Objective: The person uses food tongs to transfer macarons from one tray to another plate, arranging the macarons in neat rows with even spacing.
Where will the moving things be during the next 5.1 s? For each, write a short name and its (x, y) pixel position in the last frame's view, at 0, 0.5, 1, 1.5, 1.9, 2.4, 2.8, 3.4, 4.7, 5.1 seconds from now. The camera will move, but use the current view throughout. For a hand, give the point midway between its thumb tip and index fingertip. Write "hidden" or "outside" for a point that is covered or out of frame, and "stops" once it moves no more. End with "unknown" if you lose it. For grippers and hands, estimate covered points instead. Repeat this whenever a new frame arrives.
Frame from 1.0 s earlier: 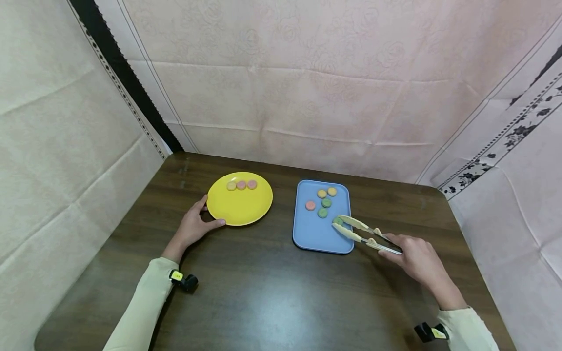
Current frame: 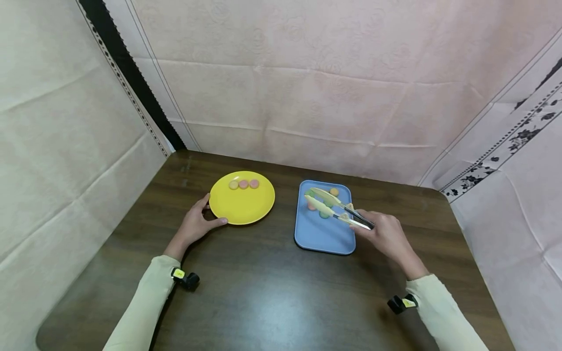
cream food tongs: (338, 210) (310, 195) (282, 190) (268, 191) (259, 194) (258, 197) (260, 197) (298, 195) (351, 226) (352, 229)
green macaron: (311, 194) (282, 182) (255, 179) (240, 182) (235, 187) (234, 191) stops
right hand: (352, 219) (323, 203) (294, 196) (278, 197) (270, 199) (267, 202) (271, 203) (310, 204) (361, 237) (361, 239)

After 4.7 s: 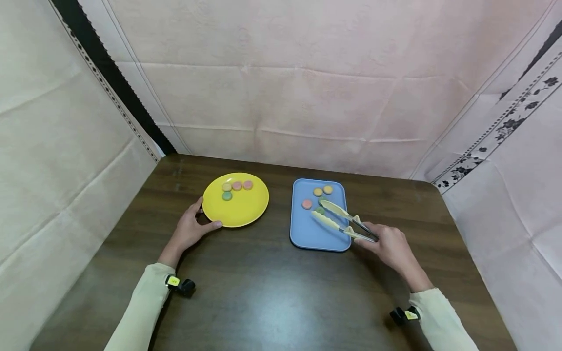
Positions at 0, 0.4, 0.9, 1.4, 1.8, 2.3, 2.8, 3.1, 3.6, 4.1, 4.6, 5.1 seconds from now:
cream food tongs: (346, 223) (347, 226) (346, 225) (346, 225) (344, 223) (335, 213) (311, 200) (297, 196) (275, 194) (264, 197) stops
green macaron: (320, 211) (320, 211) (320, 211) (319, 210) (318, 206) (307, 196) (283, 187) (269, 183) (247, 184) (240, 189) (239, 193) (237, 195)
right hand: (356, 233) (356, 235) (356, 235) (355, 234) (353, 233) (345, 221) (324, 209) (309, 205) (285, 203) (274, 204) stops

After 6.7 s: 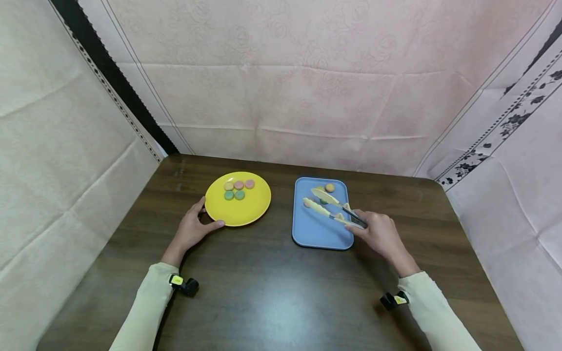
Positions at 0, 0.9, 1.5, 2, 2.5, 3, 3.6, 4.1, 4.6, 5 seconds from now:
cream food tongs: (336, 209) (335, 215) (335, 215) (331, 209) (315, 199) (293, 193) (277, 195) (274, 197) (276, 196) (304, 187)
pink macaron: (307, 204) (307, 204) (309, 201) (305, 193) (288, 185) (267, 181) (252, 186) (251, 190) stops
right hand: (347, 219) (345, 224) (345, 224) (342, 218) (327, 208) (305, 203) (287, 206) (284, 207) (288, 203) (316, 197)

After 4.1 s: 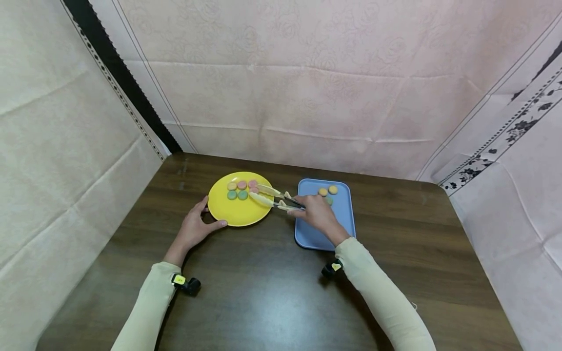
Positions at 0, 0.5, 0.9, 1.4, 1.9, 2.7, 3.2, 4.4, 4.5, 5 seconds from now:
cream food tongs: (278, 198) (280, 197) (308, 188) (343, 200) (352, 211) (352, 217) (352, 217) (312, 197) (305, 196) (275, 198)
green macaron: (328, 201) (328, 201) (328, 201) (328, 201) (328, 201) (328, 201) (327, 200) (285, 182) (278, 183) (248, 186)
right hand: (287, 208) (291, 204) (320, 199) (352, 211) (363, 223) (362, 227) (362, 227) (323, 205) (317, 205) (286, 206)

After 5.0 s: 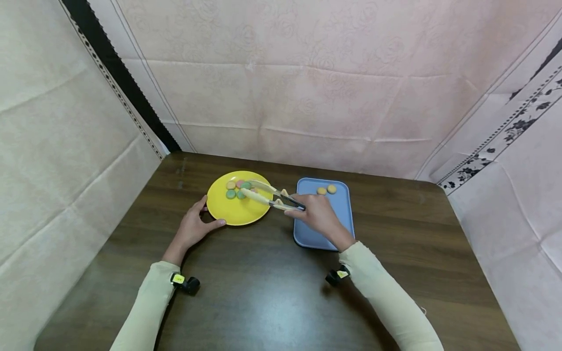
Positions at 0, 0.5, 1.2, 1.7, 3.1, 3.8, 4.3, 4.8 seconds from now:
cream food tongs: (274, 197) (261, 207) (257, 210) (277, 203) (357, 199) stops
green macaron: (247, 185) (234, 198) (231, 202) stops
right hand: (284, 205) (271, 213) (266, 216) (289, 212) (368, 209) (363, 211) stops

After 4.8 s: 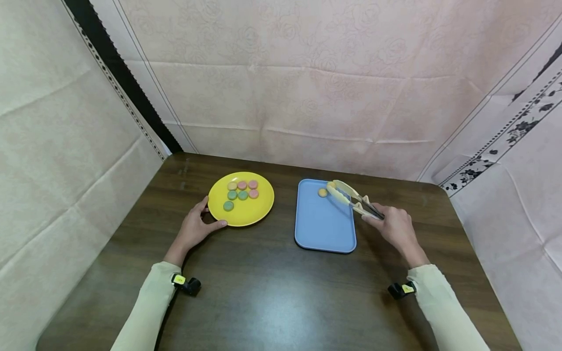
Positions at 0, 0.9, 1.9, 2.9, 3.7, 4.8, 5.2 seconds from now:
cream food tongs: (355, 200) (310, 197) (271, 208) (295, 201) (349, 203) stops
yellow macaron: (332, 185) (282, 183) (244, 201) stops
right hand: (364, 210) (323, 206) (281, 217) (306, 210) (360, 213) stops

